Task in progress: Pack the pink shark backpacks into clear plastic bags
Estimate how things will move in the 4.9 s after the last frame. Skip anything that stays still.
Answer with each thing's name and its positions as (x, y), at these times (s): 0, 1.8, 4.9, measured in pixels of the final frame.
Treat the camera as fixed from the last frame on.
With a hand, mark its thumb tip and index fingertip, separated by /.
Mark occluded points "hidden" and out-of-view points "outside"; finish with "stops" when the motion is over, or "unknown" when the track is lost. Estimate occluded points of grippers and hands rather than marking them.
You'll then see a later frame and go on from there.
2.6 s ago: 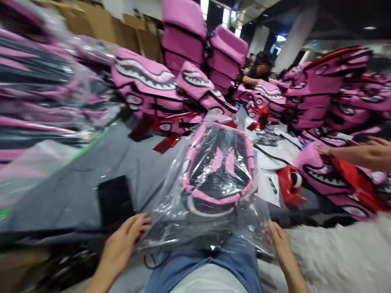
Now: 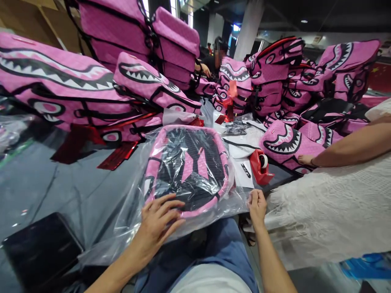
left hand: (183, 220)/(181, 219) (189, 202)/(185, 208) unknown
right hand: (254, 190)/(251, 197) (261, 176)/(263, 187) (268, 181)/(274, 192)

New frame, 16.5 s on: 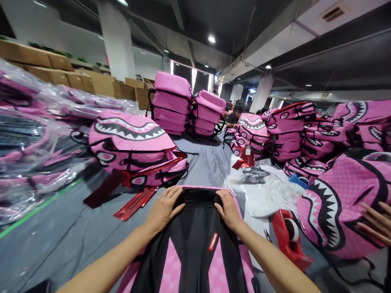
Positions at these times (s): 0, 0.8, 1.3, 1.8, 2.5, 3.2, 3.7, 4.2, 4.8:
pink shark backpack: (192, 244) (194, 249) (188, 234) (180, 250) (186, 241) (184, 249) (192, 237) (190, 224) (190, 228)
empty clear plastic bag: (269, 195) (269, 195) (269, 195) (269, 195) (269, 195) (269, 195) (269, 195) (256, 192) (252, 184)
left hand: (183, 202)/(183, 190) (208, 218)/(200, 200) (201, 215)/(199, 200) (192, 198)/(194, 192) (192, 263)/(194, 265) (188, 264)/(198, 243) (199, 237)/(205, 217) (194, 241)/(202, 218) (194, 240)/(200, 218)
right hand: (215, 203)/(214, 193) (207, 196)/(211, 194) (216, 195)/(217, 186) (182, 260)/(179, 238) (200, 228)/(193, 220) outside (209, 212)/(208, 204) (239, 185)/(240, 185) (255, 164)/(255, 169)

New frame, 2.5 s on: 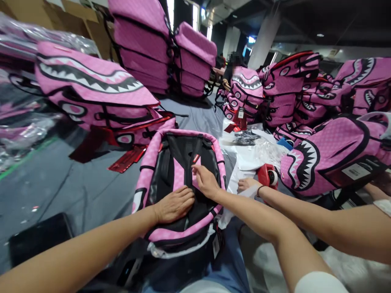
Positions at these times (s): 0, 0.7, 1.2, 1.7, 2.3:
pink shark backpack: (182, 186) (182, 192) (188, 184) (185, 175) (186, 178)
empty clear plastic bag: (257, 153) (257, 153) (257, 153) (246, 152) (243, 145)
left hand: (189, 200)/(191, 202) (186, 202)/(193, 189) (194, 184)/(198, 170) (190, 187)/(196, 170) (190, 187)/(195, 172)
right hand: (194, 176)/(187, 171) (177, 233)/(179, 225) (202, 166)/(201, 160) (231, 147)/(232, 147) (247, 126)/(247, 130)

